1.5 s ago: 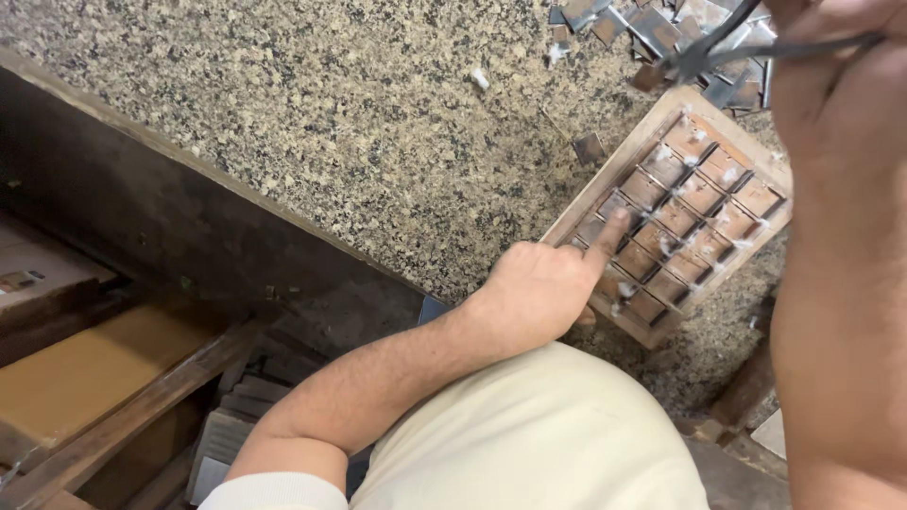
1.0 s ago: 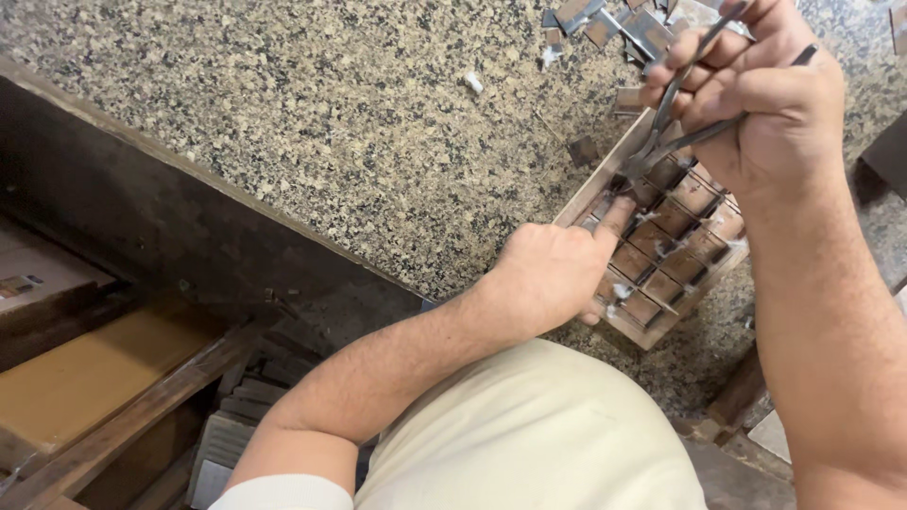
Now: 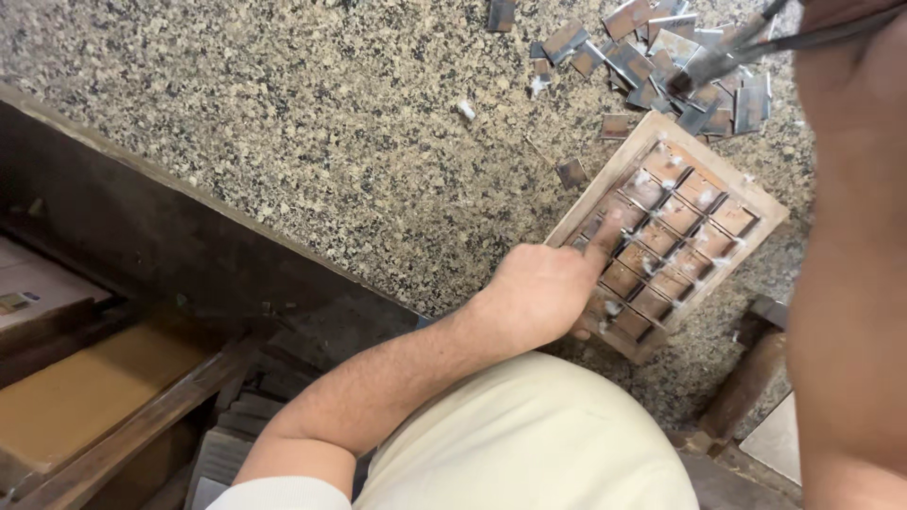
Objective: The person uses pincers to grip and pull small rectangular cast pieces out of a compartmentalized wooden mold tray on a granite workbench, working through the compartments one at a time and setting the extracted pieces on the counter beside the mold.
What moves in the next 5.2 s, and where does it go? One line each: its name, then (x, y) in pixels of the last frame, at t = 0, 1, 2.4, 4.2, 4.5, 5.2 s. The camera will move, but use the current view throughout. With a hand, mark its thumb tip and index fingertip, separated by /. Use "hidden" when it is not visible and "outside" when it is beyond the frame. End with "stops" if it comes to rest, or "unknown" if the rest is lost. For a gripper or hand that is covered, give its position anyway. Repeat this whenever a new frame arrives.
dark metal pincers: (751, 47) (671, 148) (664, 187) hidden (815, 7) (738, 95)
small rectangular metal piece: hidden hidden (630, 192) hidden (698, 41) hidden
left hand: (587, 320)/(607, 206) (611, 328)/(612, 204) (609, 280)/(627, 202) (599, 292)/(619, 200) (610, 325)/(632, 189) (621, 323)/(646, 176)
right hand: (824, 34)/outside (715, 99)/(728, 78) (707, 170)/(681, 159) unknown

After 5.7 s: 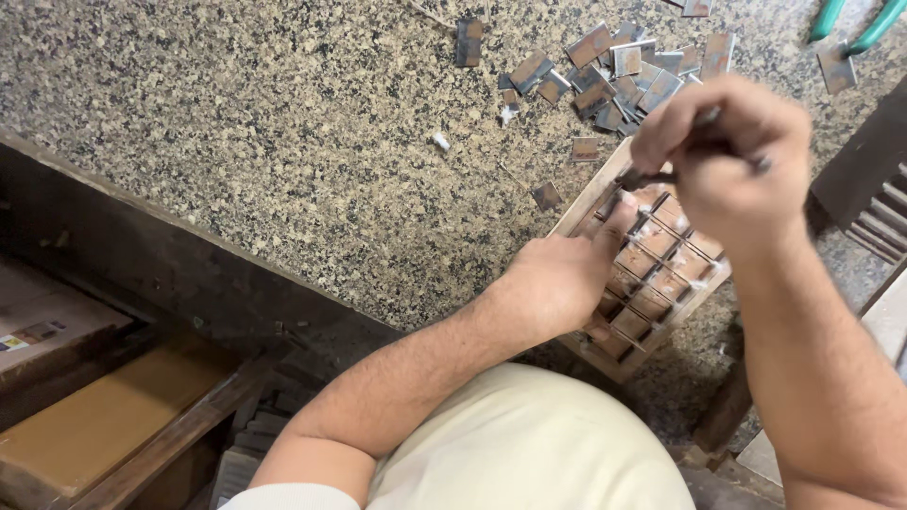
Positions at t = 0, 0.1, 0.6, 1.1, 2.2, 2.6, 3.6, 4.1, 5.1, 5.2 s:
dark metal pincers: (659, 173) (669, 155) (701, 121) (746, 119) (802, 320) (785, 370) (880, 313) (840, 248) (751, 268) (731, 282)
wooden mold tray with grid compartments: (641, 261) (641, 261) (641, 261) (641, 261) (635, 265) (632, 274) (641, 283) (607, 253) stops
small rectangular metal piece: (624, 184) (623, 185) (626, 182) (673, 129) hidden hidden hidden hidden hidden hidden
left hand: (601, 317)/(618, 200) (603, 332)/(616, 199) (605, 335)/(623, 193) (604, 321)/(614, 196) (586, 237)/(567, 209) (582, 240)/(571, 206) (658, 287)/(674, 226) (645, 255)/(670, 211) (672, 242)/(689, 188) (673, 242)/(692, 187)
right hand: (693, 154)/(669, 145) (706, 124)/(701, 104) (717, 93)/(734, 54) (782, 123)/(775, 98) (833, 319)/(874, 320) (818, 388)/(860, 399) outside (891, 243)/outside (795, 249)/(793, 240) (772, 276)/(744, 267)

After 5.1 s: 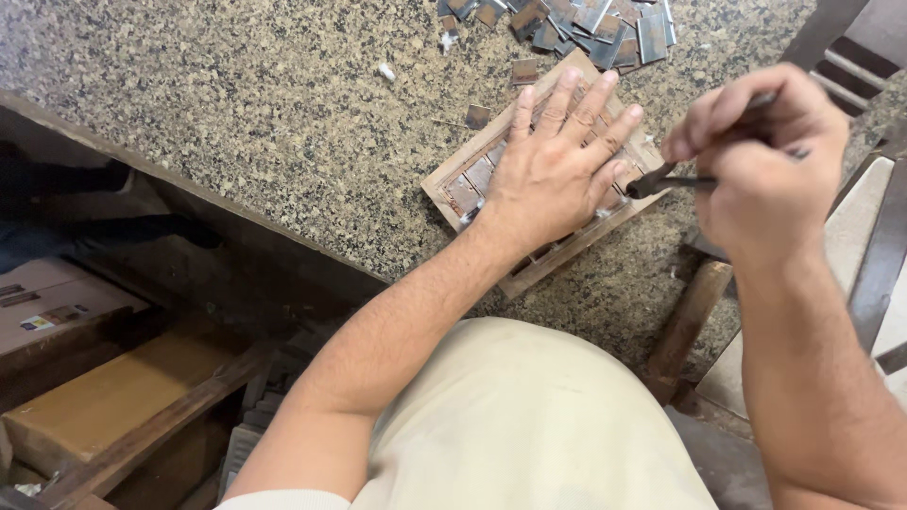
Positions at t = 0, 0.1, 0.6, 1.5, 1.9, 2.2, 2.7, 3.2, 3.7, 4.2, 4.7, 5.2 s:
dark metal pincers: (683, 173) (663, 188) (706, 153) (699, 154) (675, 187) (687, 164) (675, 167) (654, 196) (713, 153) (783, 93) (694, 171) (671, 170)
small rectangular metal piece: hidden hidden hidden hidden hidden (626, 191) (634, 176) (639, 180) (644, 185) (702, 102) hidden hidden
right hand: (727, 151)/(716, 135) (705, 180)/(670, 168) (740, 138)/(743, 100) (739, 121)/(747, 85) (707, 178)/(669, 164) (740, 152)/(728, 107) (729, 145)/(705, 127) (692, 201)/(670, 191) (766, 105)/(792, 120) (853, 74)/(860, 45) (745, 171)/(752, 129) (710, 157)/(723, 115)

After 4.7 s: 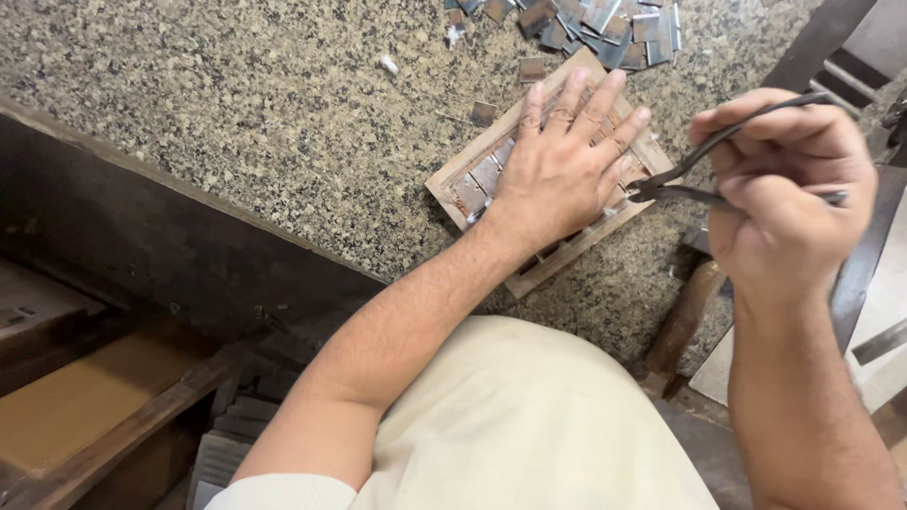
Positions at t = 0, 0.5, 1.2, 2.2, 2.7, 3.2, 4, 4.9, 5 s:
dark metal pincers: (706, 173) (678, 171) (663, 205) (643, 229) (827, 80) (670, 192) (649, 204) (652, 203) (641, 203)
left hand: (625, 165)/(643, 108) (625, 164)/(644, 107) (628, 167)/(643, 112) (631, 170)/(646, 112) (630, 165)/(644, 107) (590, 207)/(605, 141) (596, 207)/(610, 153) stops
right hand: (754, 173)/(766, 133) (715, 159)/(731, 119) (697, 183)/(695, 203) (699, 207)/(675, 233) (896, 93)/(882, 84) (715, 186)/(725, 147) (684, 173)/(700, 190) (686, 178)/(691, 190) (675, 177)/(678, 200)

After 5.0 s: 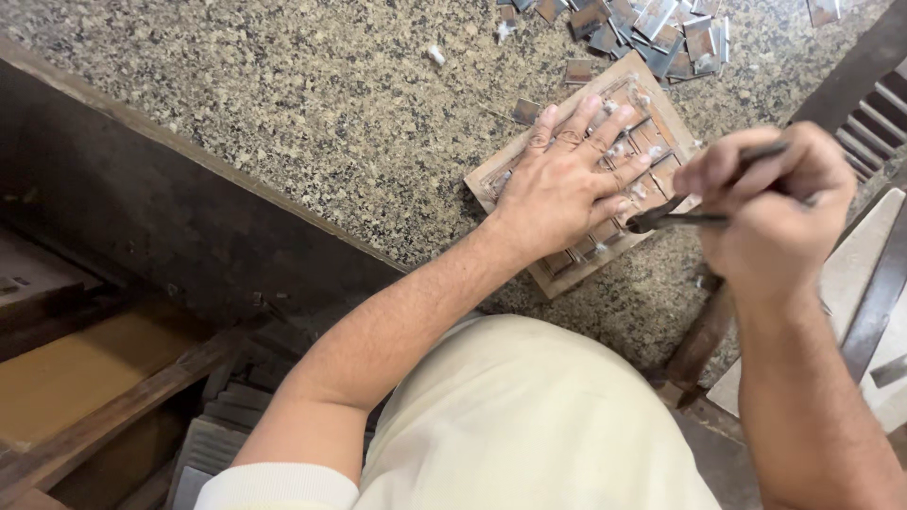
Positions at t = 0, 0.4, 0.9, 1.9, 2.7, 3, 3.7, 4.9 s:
dark metal pincers: (687, 210) (693, 201) (705, 196) (740, 194) (650, 251) (661, 236) (673, 215) (707, 202)
small rectangular metal piece: (632, 227) (633, 229) (634, 227) (649, 66) hidden hidden hidden hidden
left hand: (628, 212)/(647, 163) (626, 213)/(645, 166) (625, 213)/(647, 166) (607, 222)/(632, 166) (593, 234)/(618, 193) (592, 234)/(618, 195) (590, 235)/(616, 197) (594, 230)/(623, 178)
right hand: (723, 186)/(728, 208) (737, 177)/(753, 173) (744, 174)/(773, 159) (806, 195)/(837, 156) (679, 226)/(699, 248) (697, 202)/(722, 225) (716, 210)/(738, 169) (763, 204)/(793, 163)

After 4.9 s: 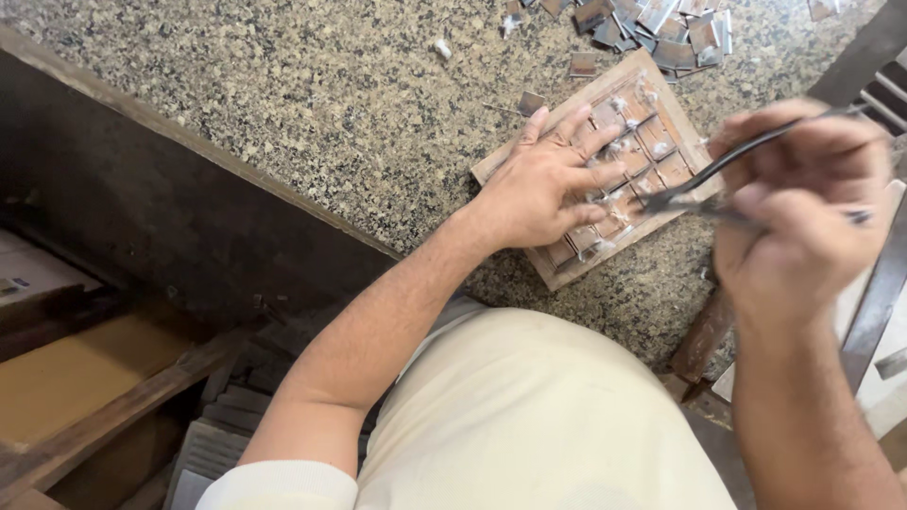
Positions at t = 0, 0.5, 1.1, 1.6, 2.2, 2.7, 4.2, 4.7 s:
dark metal pincers: (711, 188) (646, 227) (633, 250) (778, 122) (680, 219) (643, 250) (754, 225) (770, 139)
wooden mold tray with grid compartments: (597, 171) (597, 171) (597, 171) (597, 171) (597, 171) (597, 171) (605, 176) (607, 188)
small rectangular metal piece: hidden (587, 251) (592, 253) (698, 130) hidden hidden hidden hidden
small rectangular metal piece: hidden hidden hidden hidden (567, 265) (567, 265) (682, 233) (623, 85)
left hand: (598, 223)/(627, 171) (577, 234)/(626, 176) (581, 245)/(623, 186) (587, 230)/(624, 175) (523, 225)/(535, 171) (521, 258)/(541, 173) (562, 257)/(591, 176) (550, 293)/(589, 196)
right hand: (768, 189)/(797, 147) (681, 223)/(710, 192) (689, 234)/(679, 262) outside/(852, 92) (724, 220)/(752, 188) (688, 252)/(707, 219) (860, 186)/(857, 191) (829, 167)/(889, 114)

